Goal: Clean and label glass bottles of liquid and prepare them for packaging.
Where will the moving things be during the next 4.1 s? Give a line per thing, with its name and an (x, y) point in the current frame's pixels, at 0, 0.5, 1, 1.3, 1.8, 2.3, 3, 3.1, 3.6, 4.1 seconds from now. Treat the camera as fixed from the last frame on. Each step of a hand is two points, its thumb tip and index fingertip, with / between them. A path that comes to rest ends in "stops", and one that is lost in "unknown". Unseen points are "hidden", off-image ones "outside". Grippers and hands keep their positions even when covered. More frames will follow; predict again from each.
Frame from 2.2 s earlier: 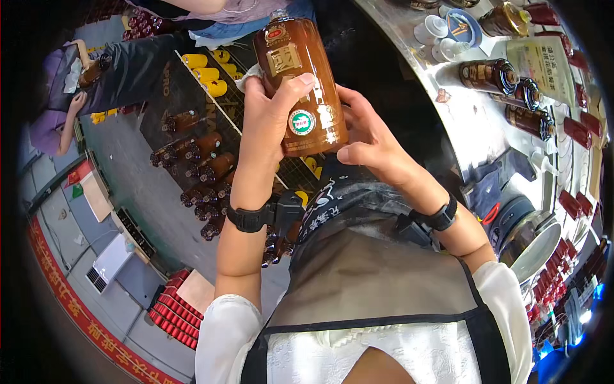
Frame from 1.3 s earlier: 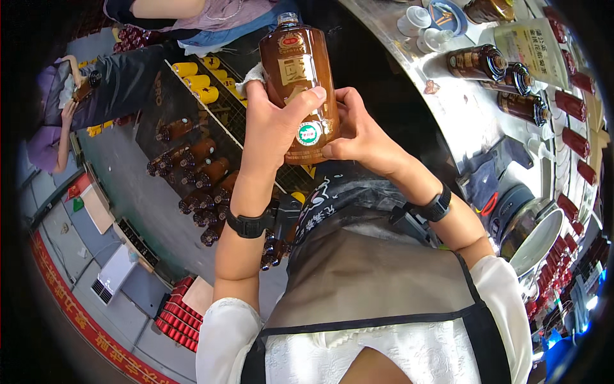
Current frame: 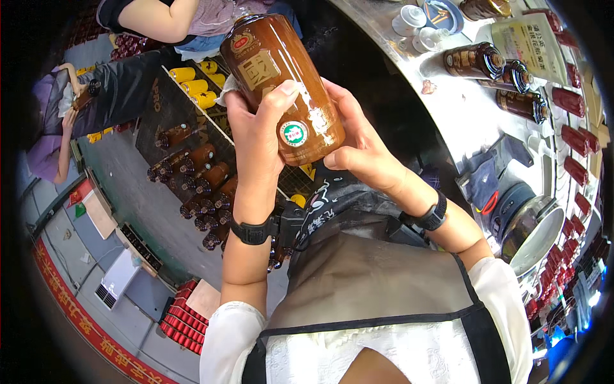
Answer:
brown glass bottle with gold characters and green seal: (282, 86) (287, 88) (292, 87) (297, 78) (295, 84) (320, 81) (319, 89) (321, 89) stops
left hand: (291, 82)/(265, 72) (303, 83)/(273, 75) (308, 77)/(276, 72) (326, 80)/(284, 74) (301, 76)/(283, 69) (332, 126)/(275, 64) (339, 143)/(293, 75) (336, 143)/(288, 74) (343, 146)/(292, 78) (348, 146)/(303, 76)
right hand: (326, 159)/(317, 80) (332, 145)/(319, 85) (337, 145)/(319, 85) (308, 144)/(323, 89) (351, 103)/(337, 81) (350, 87)/(323, 72) (334, 99)/(327, 79) (338, 97)/(328, 81) (338, 100)/(330, 80) (344, 96)/(333, 81)

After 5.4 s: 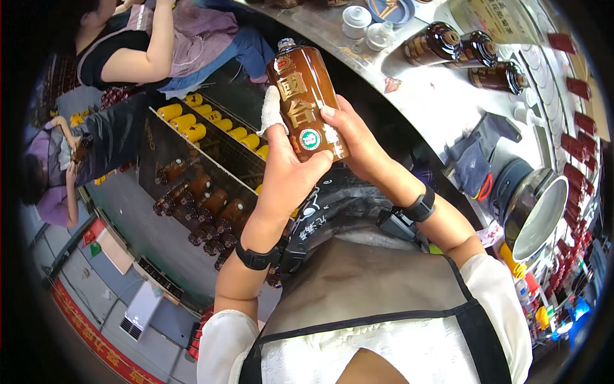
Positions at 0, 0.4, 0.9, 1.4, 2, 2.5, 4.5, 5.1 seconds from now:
brown glass bottle with gold characters and green seal: (306, 103) (364, 113) (422, 149) (444, 158) (458, 159) (464, 153) (488, 155) (495, 158)
left hand: (326, 155)/(285, 89) (360, 169)/(348, 89) (409, 193)/(421, 125) (438, 196)/(445, 136) (454, 199)/(463, 140) (461, 187)/(468, 135) (398, 112)/(396, 95) (423, 88)/(425, 84)
right hand: (327, 106)/(314, 96) (383, 124)/(364, 109) (434, 164)/(417, 146) (452, 171)/(439, 155) (465, 171)/(452, 154) (466, 167)/(459, 149) (483, 167)/(492, 163) (454, 151)/(455, 144)

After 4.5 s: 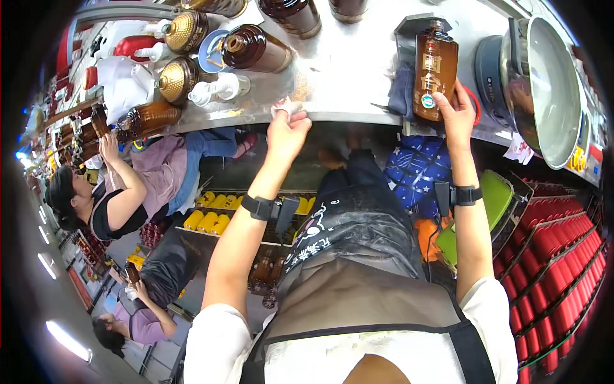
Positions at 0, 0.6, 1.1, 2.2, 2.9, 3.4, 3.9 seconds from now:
clear decal film with reddish print: (285, 106) hidden hidden (347, 95) (356, 89) stops
left hand: (307, 122)/(299, 106) (310, 79)/(307, 74) (311, 71)/(309, 68) (327, 112)/(333, 67) (324, 112)/(337, 72) (320, 104)/(333, 106) (324, 105)/(313, 91)
right hand: (437, 92)/(450, 76) (377, 113)/(372, 105) (359, 121)/(355, 114) (359, 93)/(348, 89) (362, 95)/(350, 94) (355, 97)/(341, 94) (360, 107)/(348, 101)

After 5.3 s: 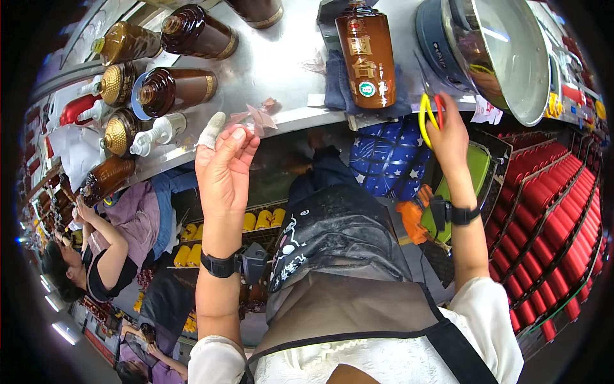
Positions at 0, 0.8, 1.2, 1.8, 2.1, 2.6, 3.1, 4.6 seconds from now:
scissors with red and yellow handles: (429, 101) (316, 190) (298, 177) (288, 167) (288, 165) (287, 166) (287, 167) (282, 170)
left hand: (235, 132)/(225, 115) (242, 137)/(223, 115) (246, 136)/(224, 121) (245, 132)/(221, 123) (246, 131)/(222, 124) (248, 132)/(226, 124) (248, 132)/(228, 124) (235, 135)/(216, 125)
right hand: (432, 121)/(442, 95) (307, 217)/(303, 191) (280, 197)/(283, 175) (274, 180)/(270, 163) (271, 179)/(274, 166) (271, 178)/(273, 167) (270, 179)/(269, 166) (266, 191)/(267, 168)

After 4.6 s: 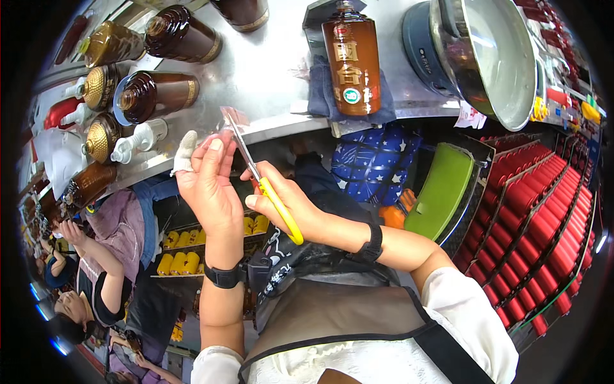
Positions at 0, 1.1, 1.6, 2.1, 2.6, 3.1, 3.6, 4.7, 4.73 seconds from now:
scissors with red and yellow handles: (263, 180) (270, 183) (269, 181) (269, 179) (267, 180) (264, 179) (258, 180) (287, 190) (287, 190)
clear decal film with reddish print: (224, 130) (228, 132) (231, 130) (230, 130) (228, 132) (223, 133) (217, 129) (211, 134) (211, 134)
left hand: (215, 145)/(196, 134) (226, 146)/(209, 135) (229, 146)/(213, 136) (228, 144)/(212, 134) (226, 145)/(211, 135) (223, 145)/(208, 135) (213, 145)/(205, 134) (217, 151)/(190, 122) (217, 152)/(191, 122)
right hand: (247, 202)/(247, 178) (251, 202)/(251, 177) (254, 197)/(255, 177) (254, 195)/(255, 177) (251, 196)/(252, 176) (248, 193)/(250, 179) (244, 197)/(245, 182) (282, 214)/(274, 197) (282, 214)/(275, 198)

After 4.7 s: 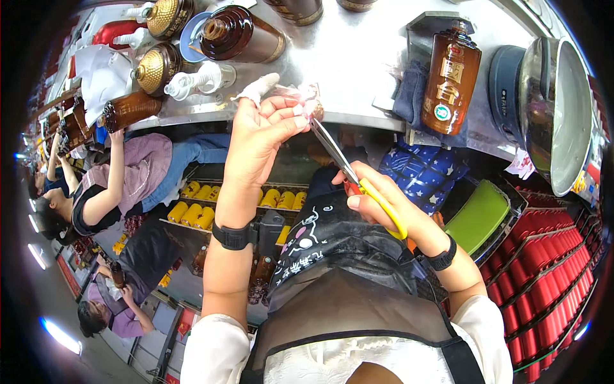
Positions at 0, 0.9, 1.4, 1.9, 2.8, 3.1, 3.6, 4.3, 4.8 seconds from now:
scissors with red and yellow handles: (358, 181) (367, 182) (370, 177) (369, 175) (382, 175) (463, 194) (480, 118) (480, 123) (480, 123)
clear decal film with reddish print: (301, 99) (318, 109) (329, 106) (331, 106) (312, 78) (298, 77) stops
left hand: (301, 120)/(276, 78) (320, 135)/(298, 75) (330, 136)/(315, 75) (322, 135)/(323, 75) (309, 104)/(296, 66) (292, 111)/(276, 74) (354, 131)/(335, 77) (423, 157)/(412, 99) (422, 155)/(414, 105)
right hand: (346, 204)/(342, 185) (357, 203)/(355, 183) (361, 196)/(357, 179) (358, 192)/(355, 178) (372, 196)/(368, 176) (444, 195)/(453, 175) (477, 135)/(491, 117) (429, 158)/(432, 152) (427, 153)/(428, 155)

